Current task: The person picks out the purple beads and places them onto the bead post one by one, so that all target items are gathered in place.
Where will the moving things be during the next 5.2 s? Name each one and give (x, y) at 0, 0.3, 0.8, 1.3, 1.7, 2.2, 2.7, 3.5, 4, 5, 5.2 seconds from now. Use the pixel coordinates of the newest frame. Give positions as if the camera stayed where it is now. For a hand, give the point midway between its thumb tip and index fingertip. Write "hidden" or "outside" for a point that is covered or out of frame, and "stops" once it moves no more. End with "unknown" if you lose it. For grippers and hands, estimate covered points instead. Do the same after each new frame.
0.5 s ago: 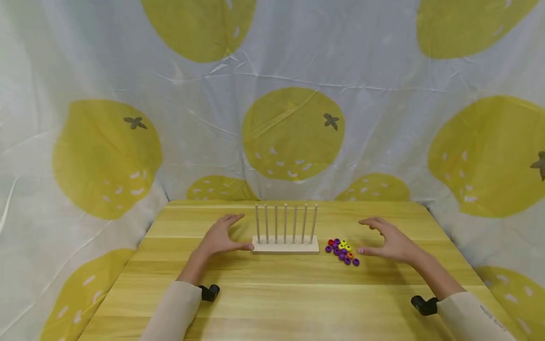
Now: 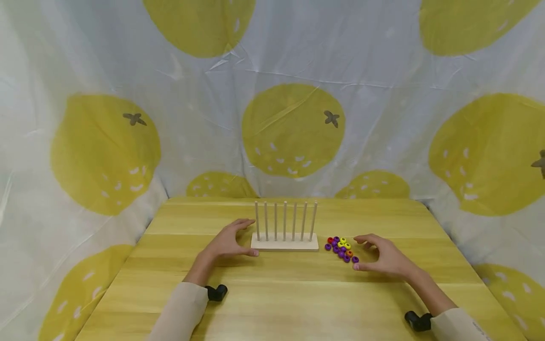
purple bead: (355, 260) (355, 260) (355, 260) (355, 260) (355, 259) (357, 253) (355, 243) (348, 220) (337, 209) (307, 195) (300, 193)
right hand: (350, 252) (350, 255) (351, 260) (351, 261) (350, 261) (352, 255) (350, 247) (343, 224) (333, 213) (302, 198) (293, 195)

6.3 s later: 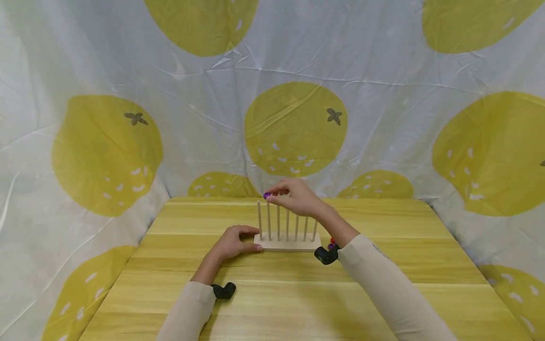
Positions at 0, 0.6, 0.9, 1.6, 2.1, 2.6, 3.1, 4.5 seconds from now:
purple bead: (267, 195) (259, 199) (259, 199) (261, 239) stops
right hand: (260, 199) (253, 202) (252, 203) (254, 203) (266, 197) (291, 196) (319, 202) (347, 246)

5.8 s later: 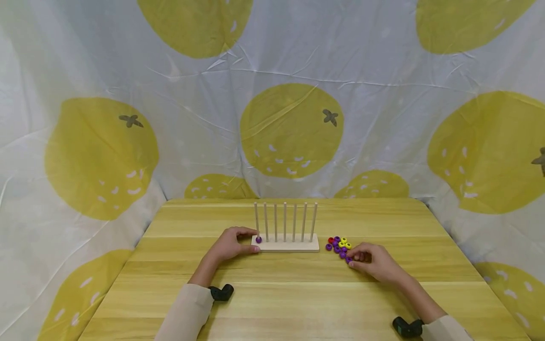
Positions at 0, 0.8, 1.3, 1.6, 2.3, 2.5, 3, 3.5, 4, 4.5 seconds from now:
purple bead: (348, 260) (348, 259) (348, 248) (348, 234) (339, 209) (331, 201) (309, 192) (295, 191) (277, 194) (263, 198)
right hand: (343, 262) (344, 263) (344, 252) (342, 238) (334, 213) (326, 206) (304, 196) (288, 194) (271, 197) (257, 201)

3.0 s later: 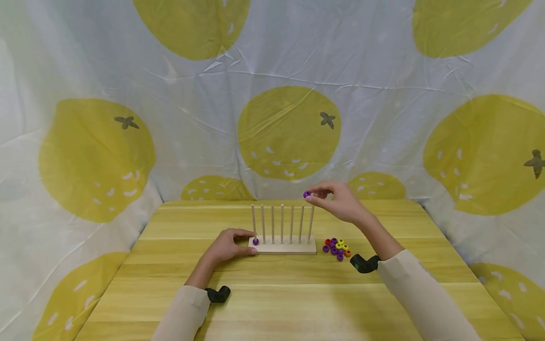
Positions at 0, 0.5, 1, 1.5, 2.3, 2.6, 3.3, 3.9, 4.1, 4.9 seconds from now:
purple bead: (307, 194) (292, 193) (274, 196) (260, 200) (254, 202) (253, 203) (256, 239) stops
right hand: (301, 198) (285, 196) (268, 199) (254, 203) (246, 206) (245, 207) (247, 206) (264, 201) (274, 202) (314, 207)

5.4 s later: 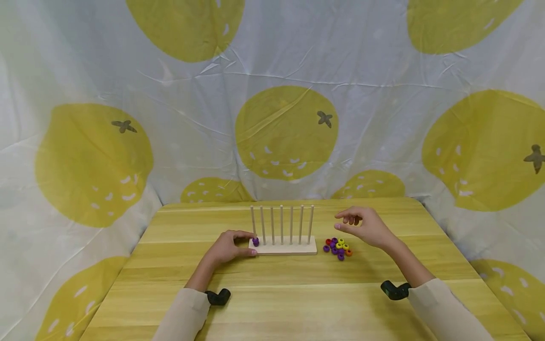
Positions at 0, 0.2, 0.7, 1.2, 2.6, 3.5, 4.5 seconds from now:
purple bead: (341, 257) (341, 257) (341, 257) (341, 257) (341, 257) (342, 253) (337, 215)
right hand: (330, 223) (334, 231) (341, 247) (339, 256) (335, 260) (338, 258) (333, 218)

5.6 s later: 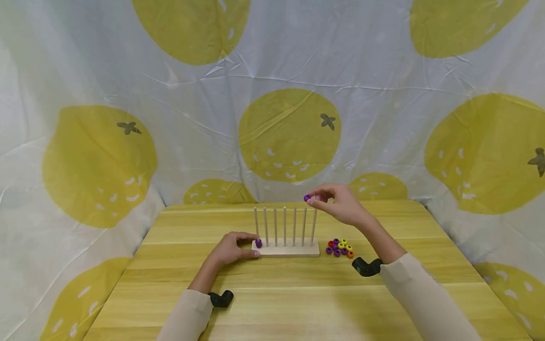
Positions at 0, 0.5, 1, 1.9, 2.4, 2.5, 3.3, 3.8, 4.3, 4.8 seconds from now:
purple bead: (307, 198) (287, 200) (270, 202) (255, 205) (255, 206) (255, 207) (259, 238) stops
right hand: (302, 201) (282, 203) (265, 206) (249, 209) (249, 210) (249, 210) (258, 207) (287, 204) (317, 209) (336, 225)

